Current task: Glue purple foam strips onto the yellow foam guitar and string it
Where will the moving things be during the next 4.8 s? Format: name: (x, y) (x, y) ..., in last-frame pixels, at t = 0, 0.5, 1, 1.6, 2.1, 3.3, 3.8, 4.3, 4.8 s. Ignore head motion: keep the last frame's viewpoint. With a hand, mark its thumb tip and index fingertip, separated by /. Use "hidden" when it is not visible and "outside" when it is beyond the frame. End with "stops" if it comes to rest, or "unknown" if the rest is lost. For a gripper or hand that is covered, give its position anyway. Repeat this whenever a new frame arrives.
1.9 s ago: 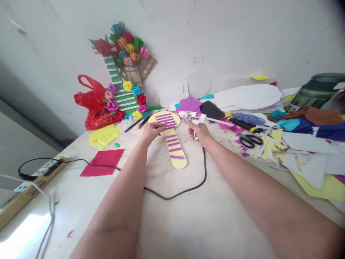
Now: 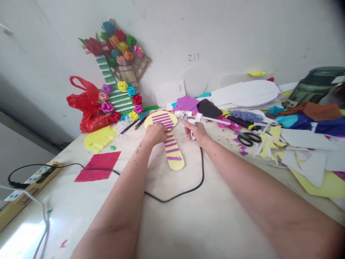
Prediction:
white hot glue gun: (190, 118) (190, 118) (186, 118) (181, 118) (180, 118) (184, 117) stops
left hand: (164, 133)/(167, 133) (158, 126)/(155, 121) (157, 127)/(158, 133) (163, 131)/(158, 137) (163, 132)/(159, 137) (158, 124)/(158, 132) (165, 131)/(168, 128) (167, 131)/(170, 129) (155, 128)/(153, 120)
right hand: (184, 121)/(187, 129) (183, 123)/(185, 128) (177, 123)/(179, 124) (174, 124)/(174, 125) (173, 124)/(173, 125) (175, 122)/(176, 124) stops

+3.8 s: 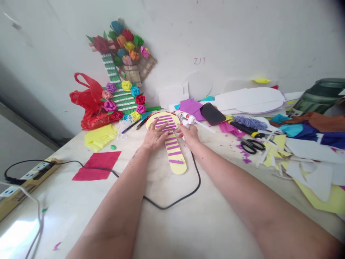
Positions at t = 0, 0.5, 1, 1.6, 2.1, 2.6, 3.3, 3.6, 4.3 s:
white hot glue gun: (188, 119) (188, 119) (188, 119) (182, 121) (180, 122) (183, 121) (185, 120) (185, 120) (182, 122)
left hand: (167, 133)/(170, 130) (170, 134)/(173, 131) (158, 130)/(155, 121) (157, 130)/(157, 129) (160, 135)/(161, 138) (155, 133)/(156, 136) (157, 130)/(149, 124) (159, 131)/(150, 123) (162, 131)/(152, 122)
right hand: (179, 124)/(180, 125) (179, 124)/(179, 126) (180, 124)/(181, 126) (179, 130)/(180, 130) (177, 130)/(179, 130) (177, 129)/(177, 130) (177, 126)/(179, 126) (177, 127)/(178, 125) (173, 129)/(175, 128)

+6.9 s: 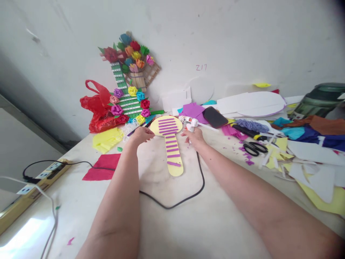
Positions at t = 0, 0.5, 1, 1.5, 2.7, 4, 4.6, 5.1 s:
white hot glue gun: (190, 123) (190, 123) (190, 123) (189, 124) (189, 123) (189, 123) (183, 126) (178, 129)
purple foam strip: (171, 142) (171, 142) (171, 142) (171, 142) (171, 141) (165, 131) (160, 131) (159, 130)
left hand: (154, 137)/(153, 137) (154, 139)/(153, 139) (155, 140)/(154, 140) (160, 137)/(160, 137) (168, 138)/(168, 138) (166, 130)/(165, 129) (161, 132)/(162, 131) (159, 131)/(160, 129)
right hand: (183, 131)/(184, 130) (183, 132)/(184, 131) (183, 133)/(184, 131) (183, 133)/(183, 131) (183, 134)/(183, 131) (182, 132)/(182, 130) (178, 131)/(178, 136) (175, 134)/(178, 139)

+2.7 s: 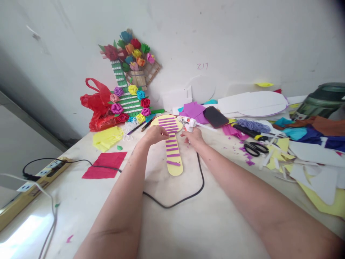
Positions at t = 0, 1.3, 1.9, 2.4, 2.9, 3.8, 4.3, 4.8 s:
white hot glue gun: (189, 122) (190, 123) (183, 125) (179, 128) stops
purple foam strip: (171, 140) (165, 130) (160, 130) stops
left hand: (168, 137)/(168, 137) (166, 130)/(165, 128) (161, 131)/(162, 130) (159, 130)/(160, 128) stops
right hand: (183, 133)/(184, 130) (182, 131)/(182, 130) (178, 131)/(178, 135) (175, 134)/(178, 139) (174, 134)/(178, 139) (174, 134)/(180, 138) stops

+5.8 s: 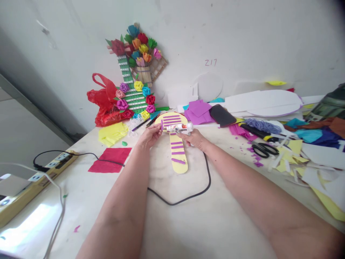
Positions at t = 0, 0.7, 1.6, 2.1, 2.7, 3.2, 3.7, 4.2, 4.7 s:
white hot glue gun: (182, 128) (184, 126) (182, 128) (188, 125) (202, 119) (201, 118) (201, 118) (195, 121) (191, 122)
purple foam strip: (162, 125) (164, 128) (162, 126) (161, 125) (175, 134) stops
left hand: (161, 127)/(161, 125) (163, 129)/(164, 127) (161, 128)/(161, 124) (160, 126)/(160, 124) (174, 135)/(176, 135) (175, 137)/(176, 137) (176, 137)/(178, 137) (169, 136)/(167, 135) (170, 138)/(168, 138)
right hand: (178, 135)/(184, 139) (180, 133)/(185, 138) (177, 136)/(181, 139) (182, 130)/(186, 136) (197, 118)/(196, 128) (197, 118)/(196, 128) (196, 118)/(196, 128) (186, 126)/(187, 128) (183, 133)/(184, 130)

